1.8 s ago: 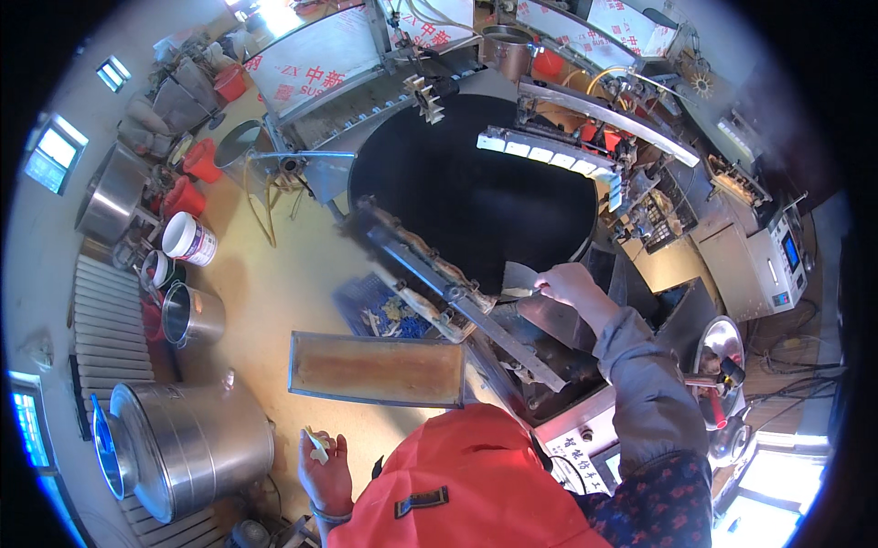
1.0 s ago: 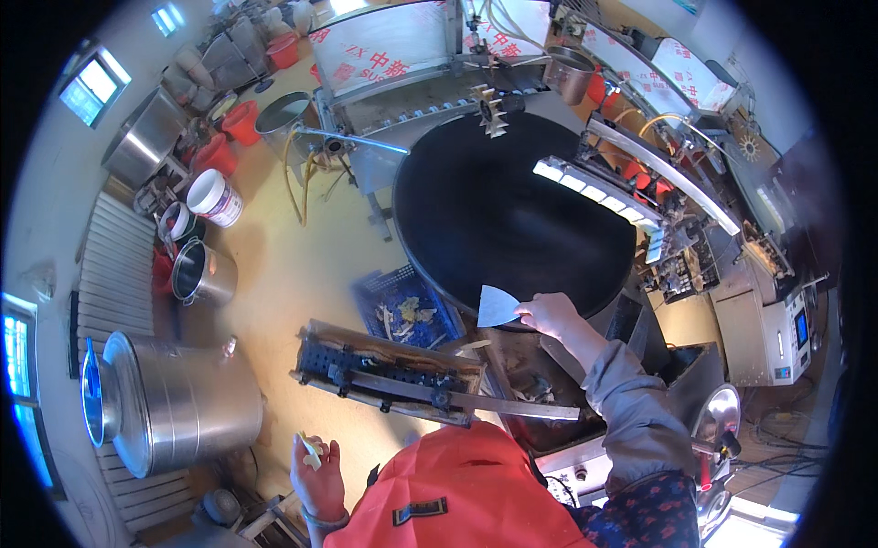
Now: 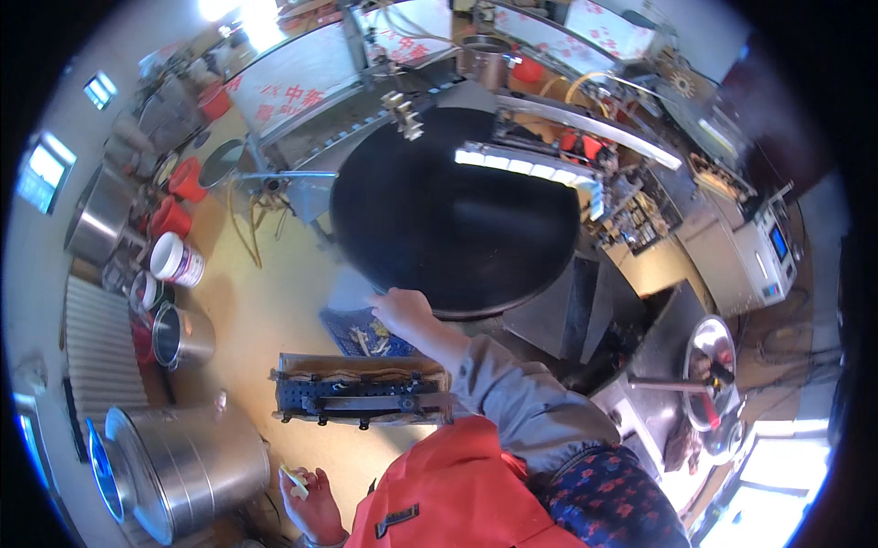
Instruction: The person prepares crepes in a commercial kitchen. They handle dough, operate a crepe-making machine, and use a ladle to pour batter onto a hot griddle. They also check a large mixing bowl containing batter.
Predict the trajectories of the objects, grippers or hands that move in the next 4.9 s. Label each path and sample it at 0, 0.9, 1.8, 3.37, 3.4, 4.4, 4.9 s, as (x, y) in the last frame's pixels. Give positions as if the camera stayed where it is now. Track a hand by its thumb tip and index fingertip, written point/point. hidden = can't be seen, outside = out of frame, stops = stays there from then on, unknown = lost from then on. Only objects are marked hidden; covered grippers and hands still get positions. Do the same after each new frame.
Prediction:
metal scraper with red handle: (354, 293) (673, 424) hidden hidden hidden (656, 442) (656, 442)
small piece of crepe: (295, 481) (387, 500) (381, 511) (328, 533) (329, 535) (391, 502) (442, 526)
cloth oil swab with red handle: (712, 367) (712, 367) (640, 432) (361, 285) (358, 283) (707, 418) (701, 383)
left hand: (283, 476)/(291, 473) (389, 495)/(392, 493) (396, 509)/(383, 501) (311, 531)/(319, 529) (311, 533)/(319, 531) (376, 491)/(386, 497) (429, 519)/(437, 521)
right hand: (379, 312)/(377, 308) (645, 442)/(656, 434) (657, 474)/(669, 443) (365, 271)/(367, 271) (362, 272)/(364, 272) (687, 470)/(698, 454) (712, 401)/(711, 400)

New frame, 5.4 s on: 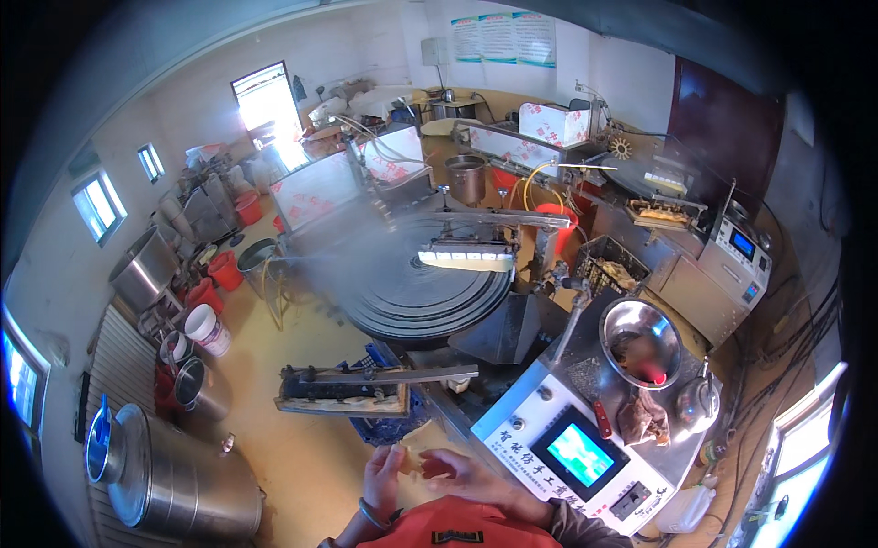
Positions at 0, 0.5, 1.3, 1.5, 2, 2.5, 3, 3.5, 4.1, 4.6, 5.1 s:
small piece of crepe: (407, 462) (344, 481) (240, 454) (217, 416) (189, 363) (144, 312) hidden hidden hidden hidden hidden
left hand: (394, 450)/(402, 458) (337, 477)/(342, 482) (239, 460)/(238, 453) (211, 444)/(209, 439) (220, 470)/(221, 475) (202, 408)/(204, 412) (206, 419)/(206, 421) (192, 358)/(192, 360) (185, 322)/(187, 324) (190, 304)/(192, 307) (190, 303)/(191, 305)
right hand: (432, 481)/(428, 457) (357, 485)/(351, 477) (245, 456)/(240, 452) (220, 418)/(217, 416) (191, 363)/(190, 361) (145, 312)/(144, 310) (143, 238)/(140, 239) (142, 228)/(141, 227) (154, 212)/(153, 212) (161, 196)/(161, 197) (156, 203)/(155, 204)

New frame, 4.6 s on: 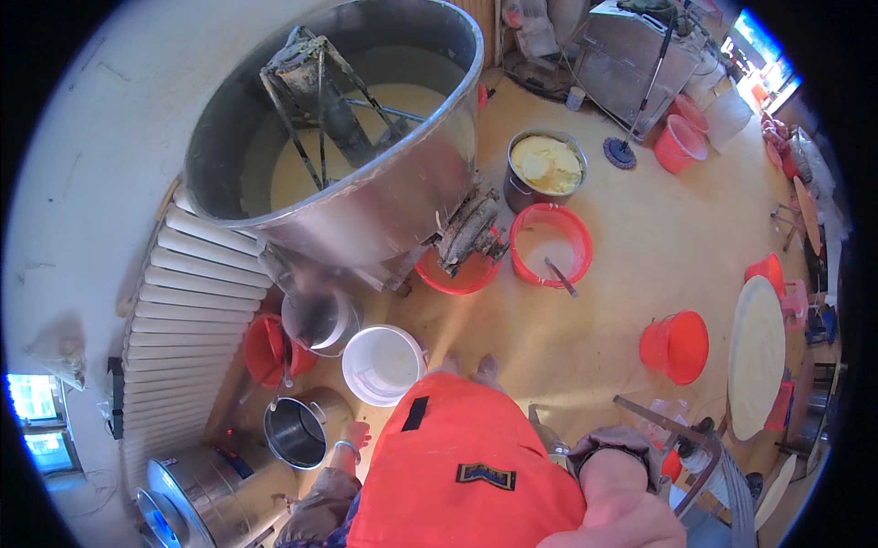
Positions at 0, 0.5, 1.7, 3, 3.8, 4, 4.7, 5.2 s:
left hand: (365, 423)/(367, 424) (384, 360)/(385, 362) (228, 201)/(217, 193) (237, 193)/(239, 184) stops
right hand: outside (505, 335)/(450, 388) (387, 137)/(375, 154) (353, 88)/(329, 108) (364, 84)/(340, 105) (361, 92)/(330, 113) (361, 107)/(319, 109) (360, 101)/(300, 108)

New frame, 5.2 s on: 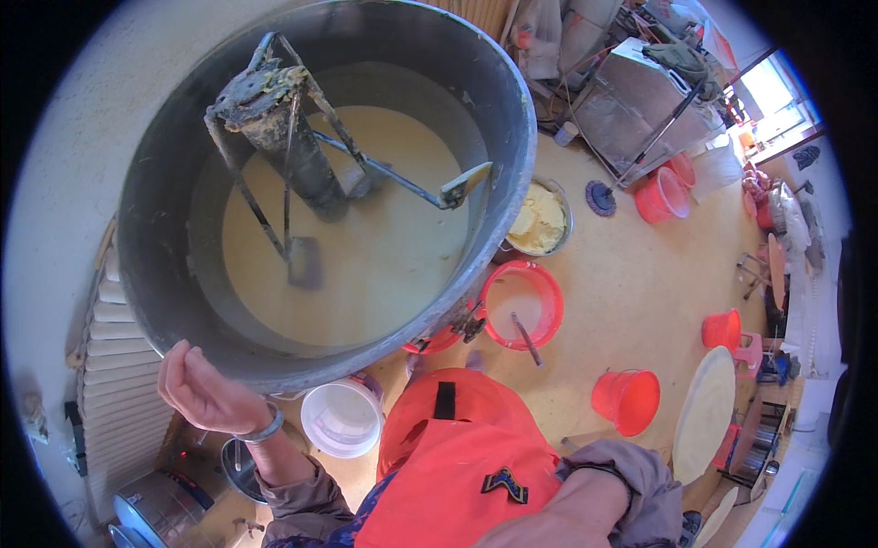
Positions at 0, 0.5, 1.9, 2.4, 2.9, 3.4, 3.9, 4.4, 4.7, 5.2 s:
left hand: (190, 356)/(184, 344) (191, 357)/(185, 345) (190, 363)/(187, 347) (190, 367)/(186, 352) (191, 376)/(189, 357) (195, 367)/(189, 353) (207, 384)/(187, 382) (378, 500)/(364, 496) (389, 522)/(388, 522) (340, 514)/(339, 511)
right hand: outside outside outside outside outside (464, 543)/(414, 534) (489, 410)/(472, 410) (473, 447)/(460, 444) (466, 451)/(456, 446) (436, 458)/(428, 450)

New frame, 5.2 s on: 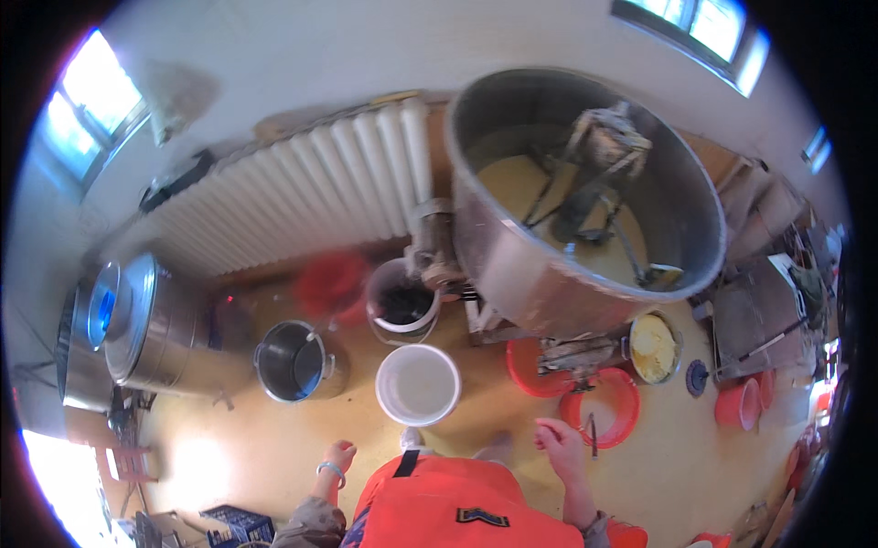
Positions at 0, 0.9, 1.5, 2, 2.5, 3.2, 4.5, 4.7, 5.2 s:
red plastic scoop: (343, 285) (343, 285) (341, 277) (342, 271) (329, 279) (598, 490) (616, 236) (601, 237) (599, 253)
left hand: (352, 448)/(350, 447) (293, 325)/(296, 323) (357, 269)/(364, 274) (349, 272)/(351, 273) (319, 336)/(324, 337) (524, 510)/(532, 500) (531, 208)/(530, 201) (530, 208)/(530, 202) (536, 212)/(535, 207)
right hand: (543, 431)/(539, 423) (547, 210)/(549, 201) unknown

